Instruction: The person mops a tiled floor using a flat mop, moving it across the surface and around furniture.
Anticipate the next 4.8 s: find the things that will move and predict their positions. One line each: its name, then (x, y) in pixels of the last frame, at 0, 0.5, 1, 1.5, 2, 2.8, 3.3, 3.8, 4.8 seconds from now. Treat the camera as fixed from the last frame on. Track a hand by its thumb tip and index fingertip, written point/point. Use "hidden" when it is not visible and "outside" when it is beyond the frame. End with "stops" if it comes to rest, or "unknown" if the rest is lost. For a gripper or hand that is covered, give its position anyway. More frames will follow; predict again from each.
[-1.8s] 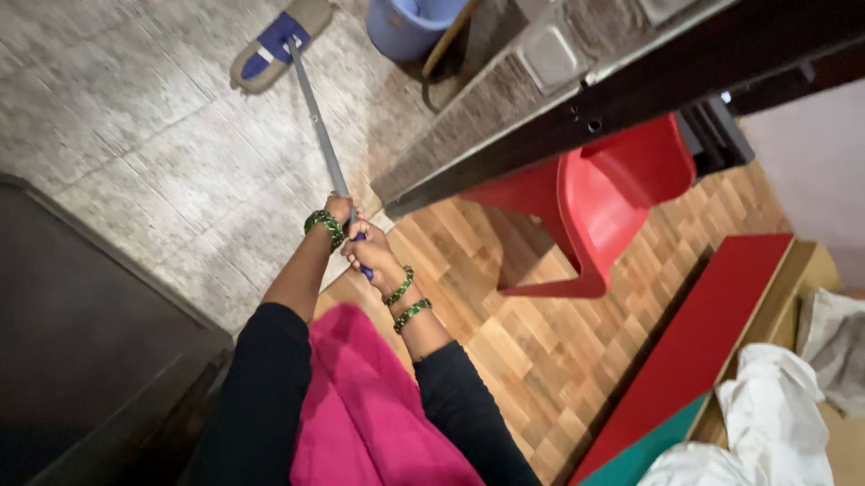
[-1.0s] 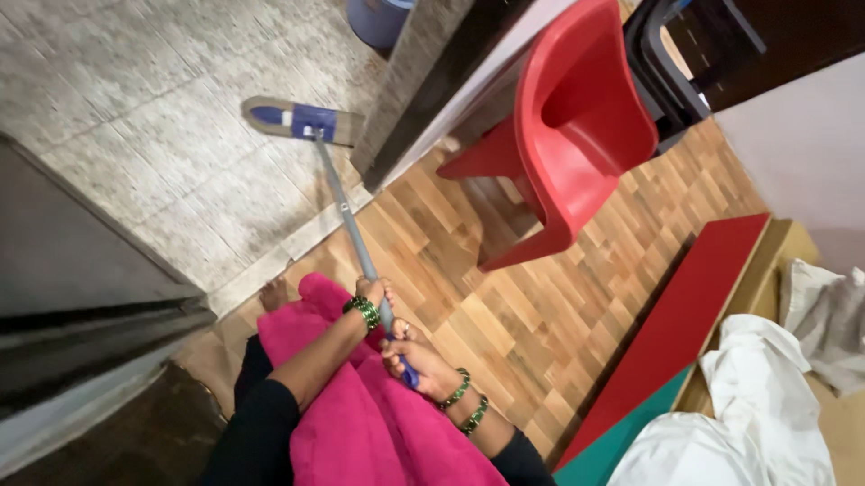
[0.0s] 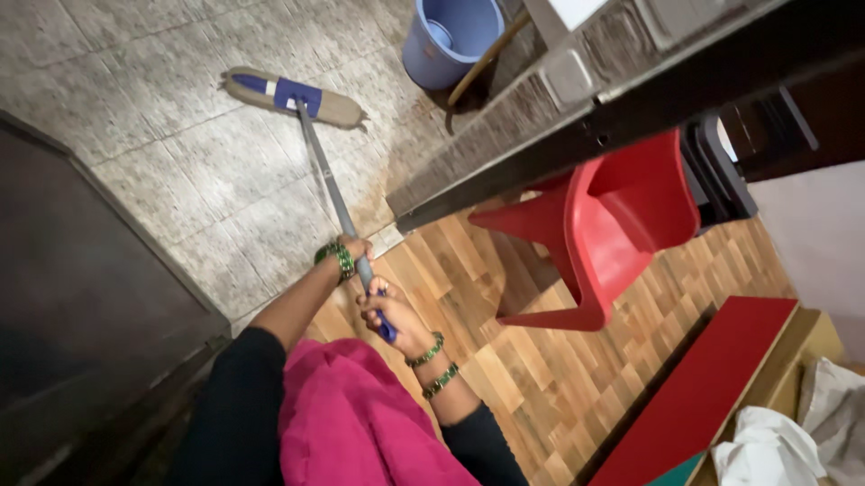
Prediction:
flat mop with grey pole and blue grip: (326, 171) (317, 164) (357, 320) (325, 329) (216, 211) (291, 280) (369, 336) (305, 204) (391, 315)
left hand: (372, 246)/(371, 251) (357, 232)/(354, 239) (448, 366)/(444, 369) (420, 366)/(408, 368) (298, 247)/(302, 263) (378, 322)/(384, 328) (454, 386)/(457, 388) (357, 260)/(362, 267) (439, 379)/(439, 383)
right hand: (364, 306)/(374, 293) (342, 302)/(351, 269) (492, 477)/(474, 420) (458, 476)/(448, 425) (304, 337)/(305, 294) (405, 411)/(395, 373) outside/(502, 479) (361, 346)/(357, 323) (457, 451)/(465, 434)

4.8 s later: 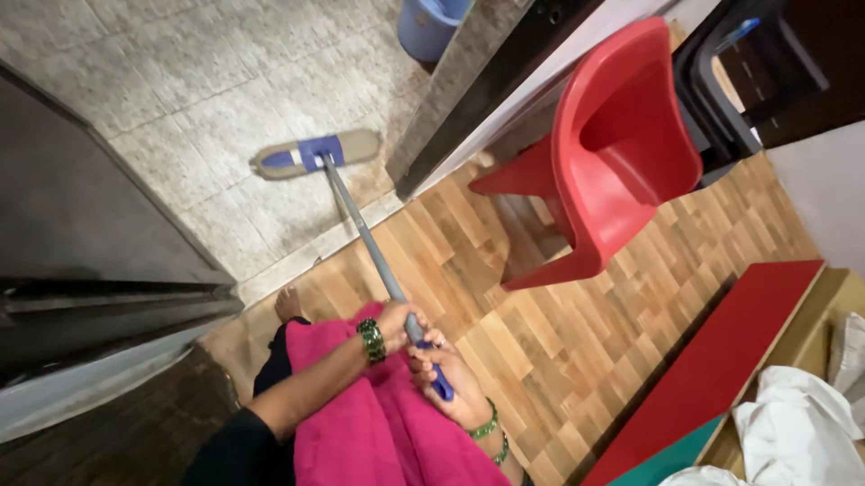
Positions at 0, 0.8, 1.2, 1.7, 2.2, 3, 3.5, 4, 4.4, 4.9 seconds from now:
flat mop with grey pole and blue grip: (365, 234) (353, 82) (352, 60) (381, 218) (369, 283) (220, 92) (255, 166) (345, 262) (319, 241) (220, 136)
left hand: (419, 306)/(418, 310) (373, 171)/(375, 181) (371, 161)/(357, 146) (455, 312)/(451, 314) (469, 375)/(452, 376) (284, 167)/(282, 169) (338, 221)/(342, 226) (456, 310)/(453, 313) (418, 292)/(413, 295) (297, 198)/(299, 204)
right hand: (419, 352)/(429, 338) (344, 188)/(351, 179) (344, 188)/(361, 165) (449, 377)/(454, 330) (476, 446)/(473, 393) (269, 215)/(280, 177) (365, 285)/(354, 245) (481, 383)/(466, 334) (447, 359)/(435, 314) (310, 262)/(304, 222)

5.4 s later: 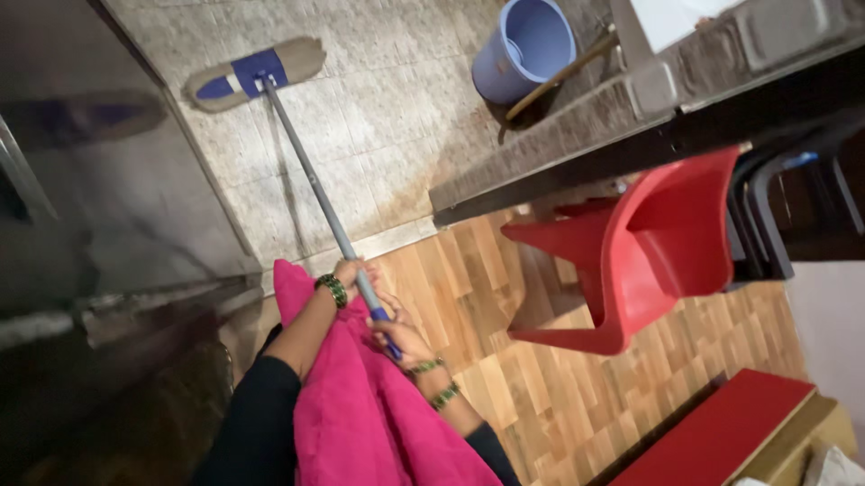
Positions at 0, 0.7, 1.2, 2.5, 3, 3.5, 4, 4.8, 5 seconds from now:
flat mop with grey pole and blue grip: (312, 178) (422, 290) (402, 176) (438, 62) (395, 211) (371, 238) (403, 158) (415, 135) (390, 200)
left hand: (366, 257)/(369, 259) (472, 378)/(472, 383) (419, 251)/(416, 245) (471, 179)/(460, 161) (399, 353)/(383, 334) (354, 395)/(351, 395) (394, 279)/(390, 281) (420, 253)/(418, 241) (396, 336)/(398, 326)
right hand: (370, 326)/(376, 292) (489, 476)/(494, 455) (414, 306)/(418, 286) (423, 144)/(424, 139) (374, 274)/(369, 282) (336, 322)/(338, 322) (367, 251)/(368, 250) (396, 205)/(391, 209) (369, 252)/(368, 253)

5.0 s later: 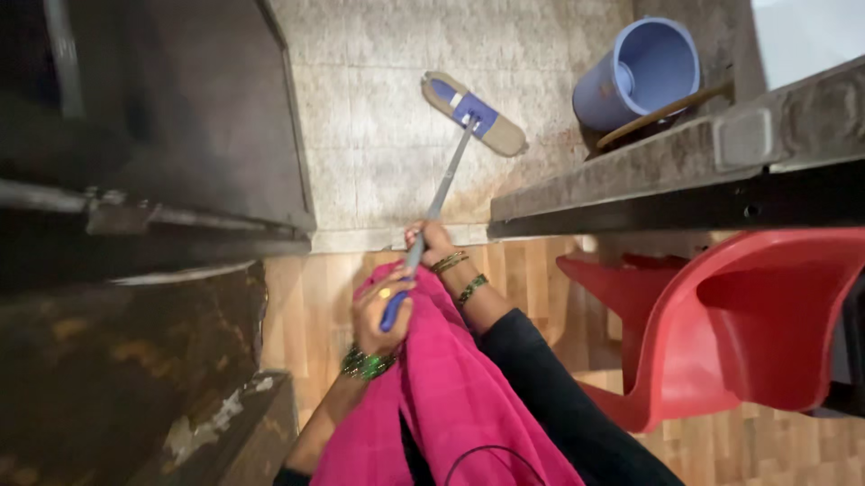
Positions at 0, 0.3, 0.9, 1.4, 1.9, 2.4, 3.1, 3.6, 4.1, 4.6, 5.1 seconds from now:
flat mop with grey pole and blue grip: (449, 174) (375, 240) (370, 149) (405, 52) (400, 121) (373, 242) (366, 134) (381, 59) (382, 165) (366, 250) (369, 142)
left hand: (404, 300)/(409, 290) (315, 414)/(321, 412) (361, 291)/(365, 279) (441, 172)/(441, 157) (449, 236)/(448, 236) (393, 395)/(387, 396) (393, 265)/(390, 269) (420, 193)/(416, 179) (408, 301)/(402, 291) (372, 416)/(373, 421) (380, 278)/(378, 275)
right hand: (414, 223)/(413, 224) (339, 310)/(340, 307) (350, 238)/(350, 239) (410, 134)/(415, 132) (416, 189)/(411, 195) (373, 300)/(366, 316) (369, 226)/(370, 235) (387, 151)/(393, 147) (378, 253)/(376, 256) (356, 338)/(362, 348) (364, 243)/(362, 248)

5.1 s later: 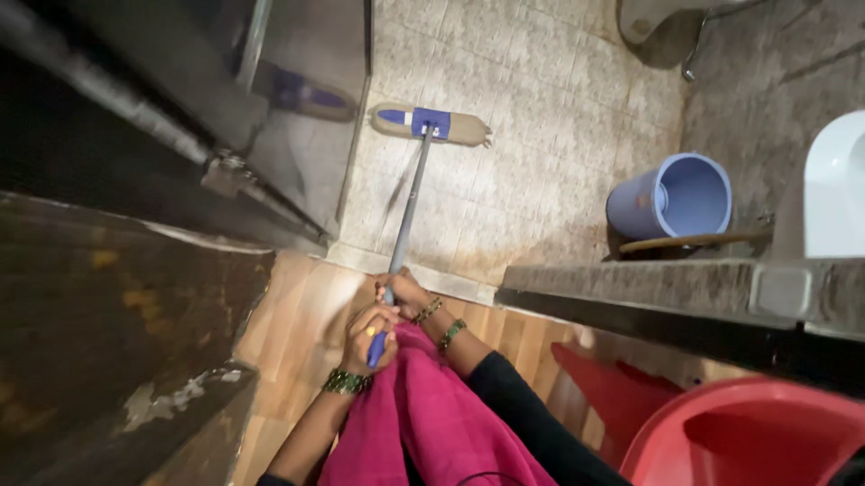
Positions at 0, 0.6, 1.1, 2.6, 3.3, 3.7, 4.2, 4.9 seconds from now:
flat mop with grey pole and blue grip: (414, 193) (452, 129) (404, 267) (502, 147) (446, 284) (475, 266) (559, 182) (547, 204)
left hand: (392, 329)/(391, 325) (443, 259)/(447, 245) (337, 421)/(346, 410) (478, 261)/(476, 248) (372, 405)/(368, 406) (413, 390)/(403, 389) (510, 269)/(508, 269) (503, 297)/(508, 291)
right hand: (378, 281)/(375, 285) (423, 207)/(422, 211) (345, 336)/(343, 338) (471, 196)/(464, 205) (391, 301)/(389, 315) (412, 298)/(411, 311) (493, 221)/(492, 228) (505, 237)/(495, 237)

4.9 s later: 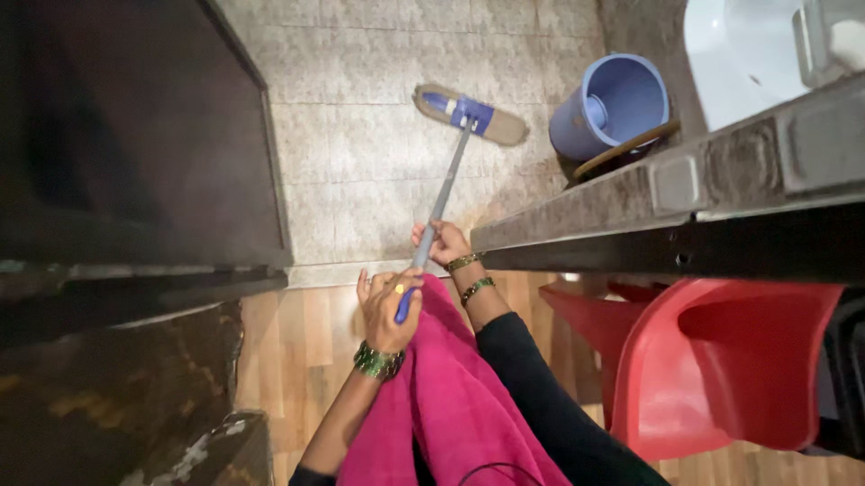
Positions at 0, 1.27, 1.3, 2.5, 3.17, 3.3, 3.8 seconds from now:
flat mop with grey pole and blue grip: (450, 175) (343, 159) (344, 154) (304, 315) (296, 180) (290, 139) (297, 143)
left hand: (416, 293)/(419, 285) (368, 298)/(367, 289) (372, 287)/(370, 278) outside (308, 314)/(303, 302) (316, 271)/(311, 256) (341, 288)/(333, 270)
right hand: (434, 220)/(425, 224) (348, 225)/(349, 226) (351, 217)/(352, 218) (314, 379)/(317, 390) (309, 250)/(313, 256) (308, 213)/(315, 220) (322, 222)/(325, 225)

